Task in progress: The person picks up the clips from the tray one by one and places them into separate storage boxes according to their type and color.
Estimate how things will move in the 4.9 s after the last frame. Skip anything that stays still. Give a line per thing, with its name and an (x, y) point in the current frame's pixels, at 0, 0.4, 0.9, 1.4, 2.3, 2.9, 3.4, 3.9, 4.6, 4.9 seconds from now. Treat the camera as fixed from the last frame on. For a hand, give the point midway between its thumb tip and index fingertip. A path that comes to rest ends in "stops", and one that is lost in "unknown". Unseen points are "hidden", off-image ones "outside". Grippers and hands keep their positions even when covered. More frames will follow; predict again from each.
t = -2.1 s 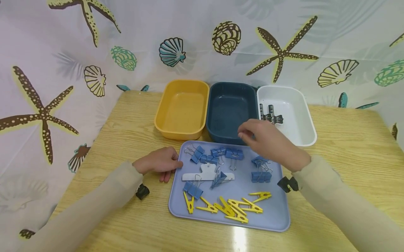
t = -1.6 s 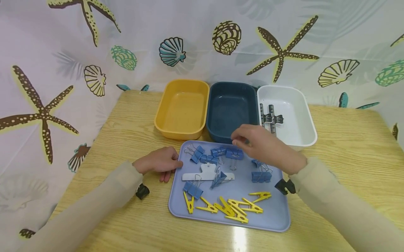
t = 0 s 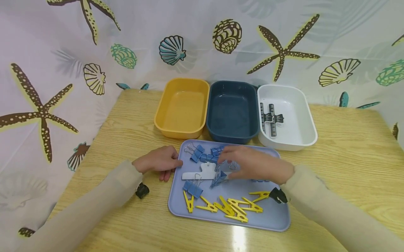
blue binder clip: (218, 179) (218, 179) (218, 179) (218, 179) (216, 180) (219, 180) (221, 182) (225, 183) stops
right hand: (223, 171) (222, 173) (220, 174) (221, 174) (220, 174) (219, 173) (221, 176) (228, 181) (228, 177) (231, 177)

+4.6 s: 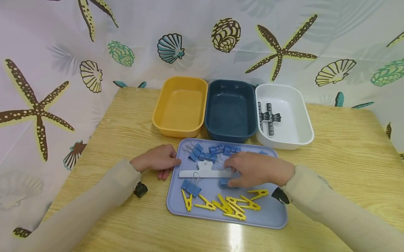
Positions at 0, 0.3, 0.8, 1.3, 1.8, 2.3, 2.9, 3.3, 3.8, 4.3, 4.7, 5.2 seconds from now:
blue binder clip: (225, 182) (226, 181) (225, 174) (223, 166) (225, 150) (227, 146) (227, 140) (228, 135) (232, 127) (230, 123) (227, 121) (225, 120)
right hand: (227, 175) (230, 176) (229, 170) (228, 161) (230, 150) (233, 145) (234, 138) (236, 133) (237, 126) (234, 122) (233, 120) (230, 119)

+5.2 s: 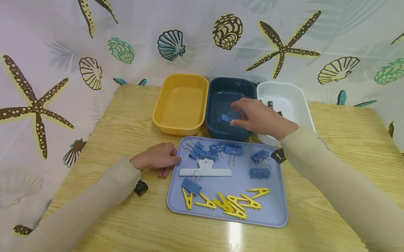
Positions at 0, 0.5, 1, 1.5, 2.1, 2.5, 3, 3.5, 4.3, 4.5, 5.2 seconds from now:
blue binder clip: (226, 118) (224, 120) (222, 122) (218, 123) (218, 125) stops
right hand: (231, 117) (228, 117) (226, 119) (222, 119) stops

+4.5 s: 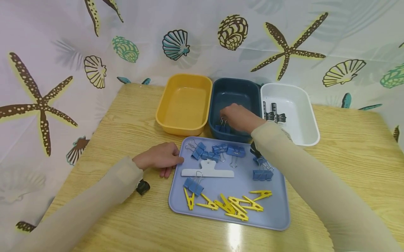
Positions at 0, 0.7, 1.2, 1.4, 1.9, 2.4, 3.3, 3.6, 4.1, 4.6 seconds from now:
right hand: (223, 122) (222, 119) (227, 119) (228, 121) (224, 131) (218, 144) (215, 165) (213, 169) (212, 166) (209, 165)

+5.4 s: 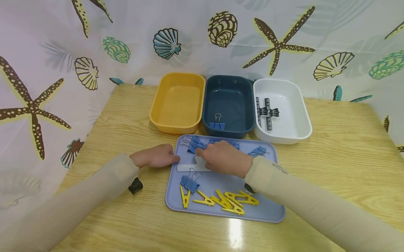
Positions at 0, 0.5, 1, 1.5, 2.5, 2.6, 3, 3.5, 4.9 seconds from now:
long white clip with piano-key pattern: (202, 166) (204, 169) (206, 170) (208, 170) (216, 172) (216, 173) (222, 169) (228, 168) (232, 168)
right hand: (204, 160) (204, 161) (207, 164) (208, 165) (214, 167) (215, 166) (220, 164) (226, 163) (227, 165)

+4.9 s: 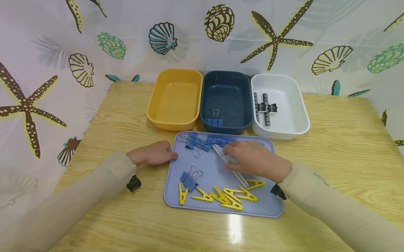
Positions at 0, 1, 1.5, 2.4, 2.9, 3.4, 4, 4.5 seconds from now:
long white clip with piano-key pattern: (230, 165) (230, 166) (228, 167) (223, 167) (225, 163) (228, 162) (232, 156) (245, 147)
right hand: (225, 161) (228, 163) (228, 165) (221, 168) (223, 159) (228, 153) (237, 148) (251, 140)

